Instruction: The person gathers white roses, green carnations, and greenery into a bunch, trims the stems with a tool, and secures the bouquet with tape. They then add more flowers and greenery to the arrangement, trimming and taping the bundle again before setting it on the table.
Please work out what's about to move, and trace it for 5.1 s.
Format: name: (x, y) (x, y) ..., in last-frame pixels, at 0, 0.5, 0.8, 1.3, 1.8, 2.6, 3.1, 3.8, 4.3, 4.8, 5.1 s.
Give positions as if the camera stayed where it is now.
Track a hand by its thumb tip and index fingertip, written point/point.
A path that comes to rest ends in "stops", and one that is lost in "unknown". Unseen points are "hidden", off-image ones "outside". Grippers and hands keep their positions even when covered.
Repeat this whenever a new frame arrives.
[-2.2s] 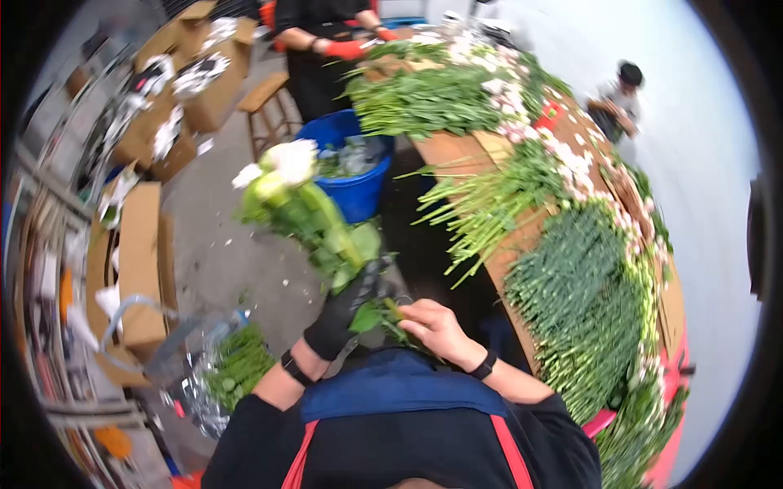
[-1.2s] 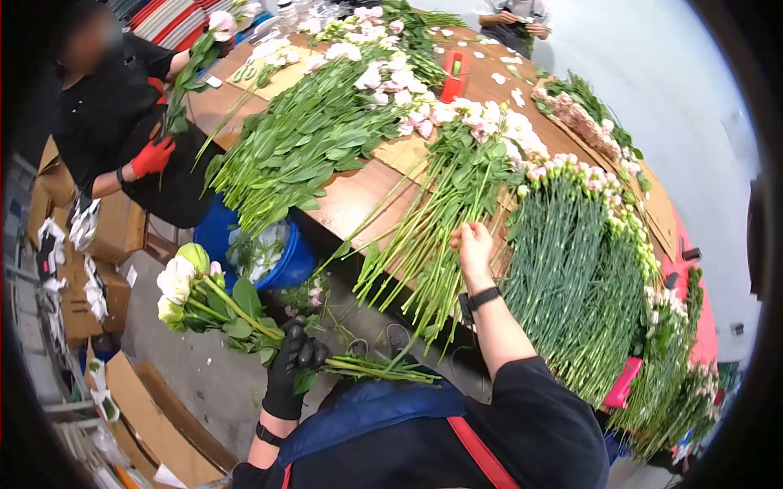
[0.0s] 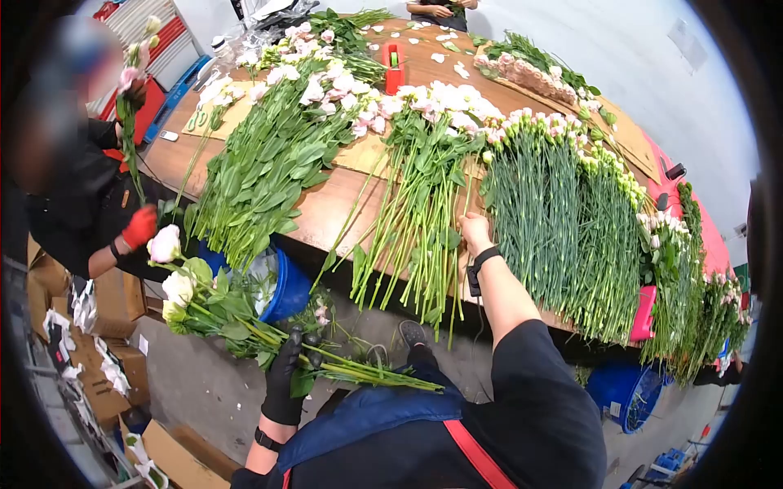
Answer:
bouquet of white and pink flowers: (251, 324) (269, 316) (275, 309) (262, 314) (254, 318) (239, 339) (234, 335) (243, 327) (232, 348) (340, 372) (487, 386)
pink flower stem with large bloom: (232, 306) (246, 282) (257, 273) (242, 282) (234, 287) (220, 315) (213, 303) hidden hidden hidden hidden
thin flower stem with pale buds: (470, 196) (507, 215) (531, 229) (505, 193) (481, 198) hidden hidden hidden hidden hidden hidden
leafy pink flower stem: hidden hidden hidden hidden (445, 198) (434, 162) (508, 142) (269, 296) (212, 345) (352, 345) (506, 364)
left hand: (292, 337)/(300, 330) (309, 322)/(319, 314) (319, 319)/(331, 313) (309, 326)/(320, 319) (305, 328)/(318, 316) (292, 346)/(301, 337) (287, 354)/(307, 337) (298, 376)/(317, 351) (299, 388)/(314, 368) (392, 449)/(410, 421) (515, 454)/(524, 441)
right hand: (459, 217)/(459, 219) (508, 253)/(505, 250) (528, 274)/(524, 267) (503, 219)/(505, 212) (437, 223)/(446, 232) (420, 185)/(425, 192) (484, 175)/(488, 177) (328, 387)/(328, 369) (276, 416)/(275, 405) (408, 415)/(410, 405) (501, 454)/(501, 449)

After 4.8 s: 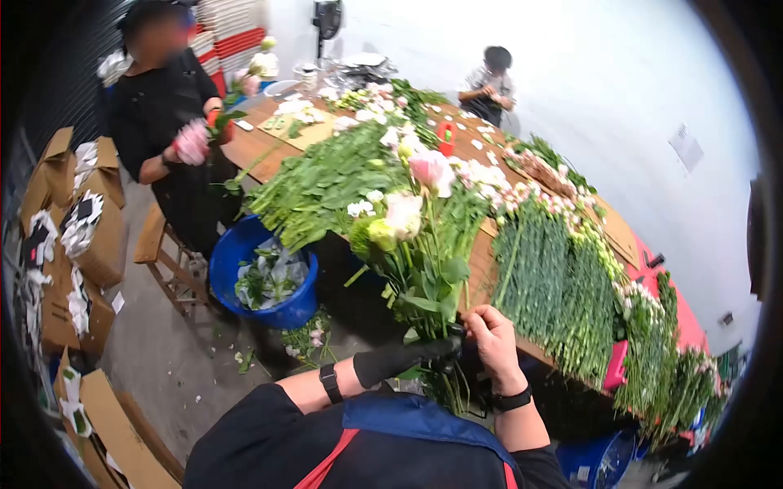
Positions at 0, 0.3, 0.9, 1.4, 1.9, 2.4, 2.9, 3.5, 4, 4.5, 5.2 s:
bouquet of white and pink flowers: (422, 281) (508, 327) (622, 402) (648, 375) (657, 349) (652, 357) (615, 399) (601, 402) (603, 399) (608, 393) (619, 396)
leafy pink flower stem: (440, 257) (521, 308) (632, 392) (656, 368) hidden hidden hidden hidden hidden hidden hidden
left hand: (451, 347)/(461, 333) (534, 380)/(536, 381) (620, 436)/(618, 433) (645, 404)/(646, 401) (657, 366)/(658, 365) (652, 407)/(647, 398) (627, 407)/(625, 406) (624, 405)/(621, 403) (624, 406)/(619, 400) (624, 399)/(619, 395) (638, 406)/(630, 402)
right hand: (463, 323)/(461, 322) (511, 414)/(510, 411) (589, 461)/(598, 445) (624, 424)/(629, 421) (646, 393)/(650, 388) (654, 393)/(656, 388) (639, 419)/(640, 410) (669, 414)/(677, 403) (635, 380)/(632, 381) (636, 397)/(634, 398) (626, 392)/(629, 385)

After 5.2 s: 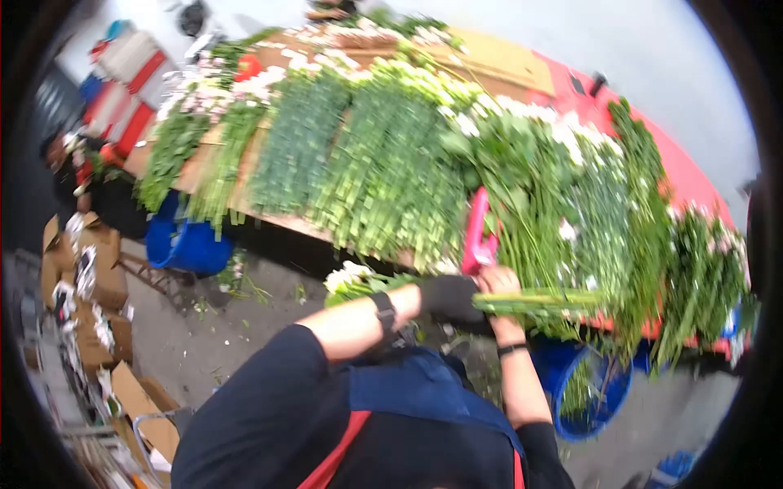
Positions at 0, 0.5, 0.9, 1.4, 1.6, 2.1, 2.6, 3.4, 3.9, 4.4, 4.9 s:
bouquet of white and pink flowers: (410, 291) (383, 278) (354, 288) (388, 330) (402, 335) (342, 299) (398, 246) (720, 264) (706, 265) (700, 279) (700, 279)
left hand: (481, 320)/(471, 308) (454, 296)/(447, 288) (447, 314)/(428, 301) (432, 346)/(420, 340) (417, 358)/(408, 349) (424, 325)/(417, 303) (469, 331)/(493, 305) (593, 297)/(606, 278) (603, 306)/(610, 285) (601, 309)/(612, 290) (569, 315)/(578, 296)
right hand: (479, 284)/(481, 270) (465, 304)/(462, 316) (462, 322)/(448, 330) (442, 292)/(445, 266) (451, 304)/(455, 296) (444, 328)/(439, 312) (495, 379)/(515, 337) (702, 321)/(702, 320) (693, 306)/(702, 302) (636, 325)/(639, 328) (671, 360)/(671, 357)

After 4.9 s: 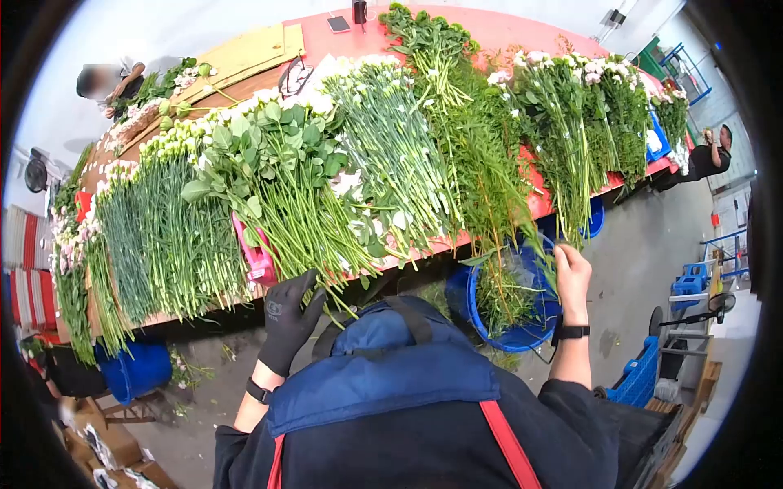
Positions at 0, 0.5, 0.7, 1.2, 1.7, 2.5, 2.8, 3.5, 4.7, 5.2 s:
feathery greenery sprig: hidden (498, 225) (503, 227) (598, 289) (554, 297) (430, 291) (423, 277) (416, 267) (392, 295) (370, 291)
greenery branch with brown stem: hidden hidden hidden hidden hidden hidden (515, 164) (524, 148) (288, 196) (286, 223)
left hand: (322, 296)/(314, 275) (341, 302)/(336, 282) (337, 300)/(330, 280) (371, 287)/(370, 266) (434, 274)/(434, 248) (383, 238)/(386, 232) (390, 243)/(388, 235) (371, 241)/(371, 236) (275, 214)/(281, 207) (289, 240)/(283, 221)
right hand: (556, 250)/(557, 245) (495, 265)/(506, 260) (503, 265)/(507, 259) (588, 331)/(591, 328) (547, 353)/(548, 351) (504, 291)/(503, 286) (520, 191)/(516, 191) (539, 177)/(542, 178) (363, 250)/(364, 248) (410, 271)/(414, 266)

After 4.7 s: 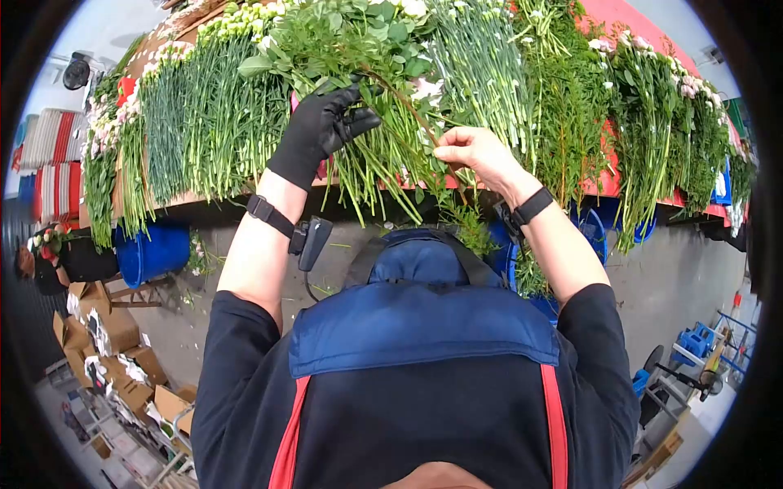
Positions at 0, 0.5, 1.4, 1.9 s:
feathery greenery sprig: (455, 214) (433, 202) (492, 227) (495, 223)
greenery branch with brown stem: (367, 76) (356, 106) (413, 99) (411, 96)
left hand: (348, 91)/(355, 87) (357, 123)/(354, 102) (421, 133)/(424, 120) (430, 141)/(433, 129)
right hand: (438, 154)/(439, 154) (477, 195)/(483, 192) (572, 251)/(572, 250) (551, 230)/(550, 234)

